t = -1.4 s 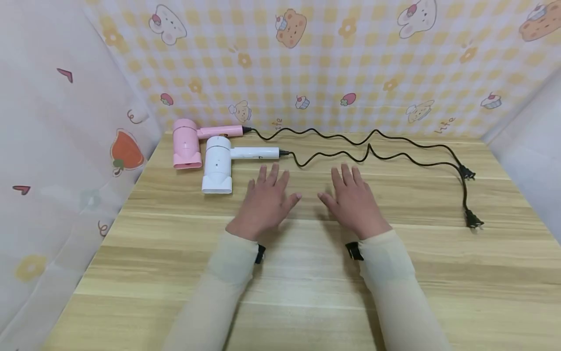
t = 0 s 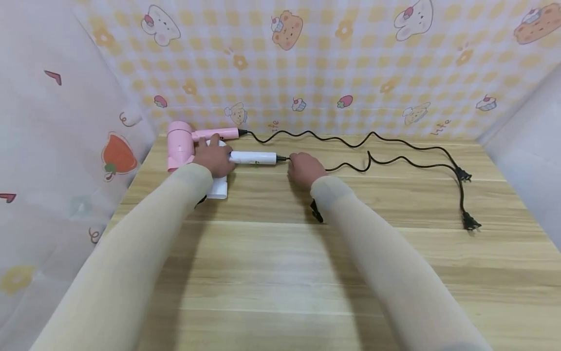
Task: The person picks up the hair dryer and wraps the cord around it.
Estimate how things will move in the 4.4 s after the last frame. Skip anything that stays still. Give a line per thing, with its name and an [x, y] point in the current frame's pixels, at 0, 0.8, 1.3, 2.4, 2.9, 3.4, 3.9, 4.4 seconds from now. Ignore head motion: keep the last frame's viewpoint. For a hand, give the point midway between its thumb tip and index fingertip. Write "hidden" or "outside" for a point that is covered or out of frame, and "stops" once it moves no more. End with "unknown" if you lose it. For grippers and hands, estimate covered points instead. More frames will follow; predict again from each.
white hair dryer with black cord: [231, 159] [229, 157] [252, 172] [271, 183] [272, 184] [272, 183] [273, 184] [277, 185]
left hand: [228, 157] [226, 155] [247, 172] [263, 183] [265, 183] [264, 183] [266, 184] [271, 186]
right hand: [288, 168] [310, 164] [337, 180] [326, 203] [335, 193] [339, 183] [342, 176] [345, 179]

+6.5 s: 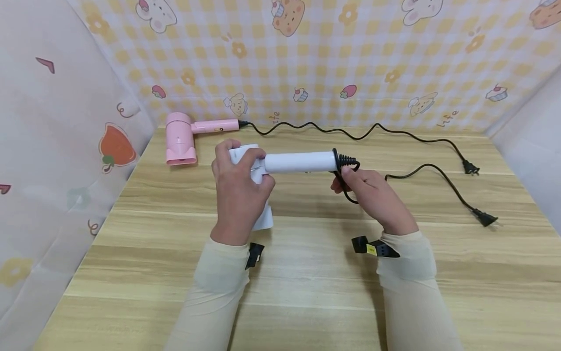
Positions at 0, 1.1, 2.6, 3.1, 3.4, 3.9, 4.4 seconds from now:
white hair dryer with black cord: [268, 166] [269, 167] [272, 170] [272, 171] [270, 171] [276, 174] [279, 176]
left hand: [262, 167] [262, 167] [265, 169] [263, 170] [263, 171] [269, 173] [272, 175]
right hand: [337, 181] [337, 183] [346, 187] [351, 180] [349, 187] [349, 175] [354, 165]

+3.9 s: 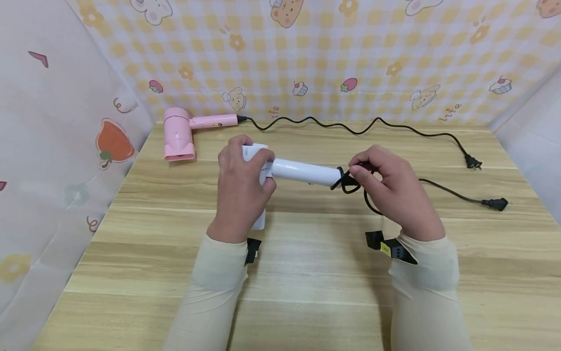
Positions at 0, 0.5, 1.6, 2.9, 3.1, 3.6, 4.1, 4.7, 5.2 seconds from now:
right hand: [349, 170] [354, 160] [339, 181] [331, 192] [335, 192] [337, 187] [340, 184] [345, 171] [350, 162]

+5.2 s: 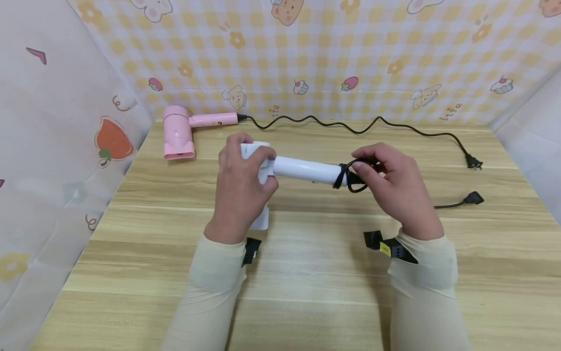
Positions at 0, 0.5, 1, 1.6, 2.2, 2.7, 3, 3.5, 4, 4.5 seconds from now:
white hair dryer with black cord: [276, 169] [280, 170] [279, 169] [278, 166] [276, 163] [275, 160] [271, 158] [271, 159] [271, 159] [275, 164]
left hand: [269, 168] [273, 169] [272, 169] [272, 165] [271, 163] [269, 160] [265, 158] [265, 159] stops
right hand: [351, 161] [356, 159] [354, 162] [349, 164] [347, 171] [339, 177] [334, 181] [332, 189] [336, 189] [341, 179]

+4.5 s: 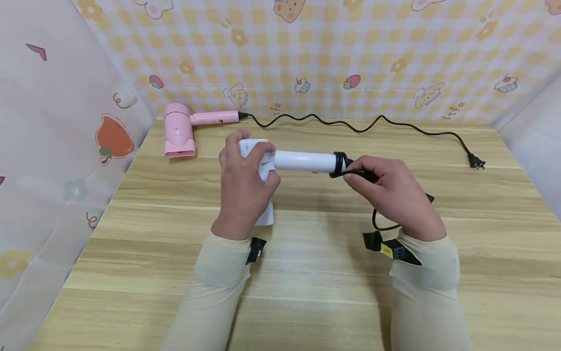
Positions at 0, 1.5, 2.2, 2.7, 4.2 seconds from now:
right hand: [343, 179] [359, 155] [349, 162] [344, 178] [333, 191]

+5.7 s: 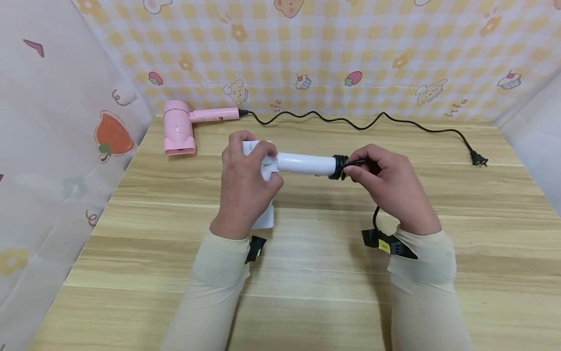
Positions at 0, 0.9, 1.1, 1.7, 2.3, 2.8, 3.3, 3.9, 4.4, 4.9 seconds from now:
right hand: [345, 167] [358, 153] [357, 154] [357, 157] [348, 159] [342, 171] [335, 170] [329, 177] [330, 186] [332, 185]

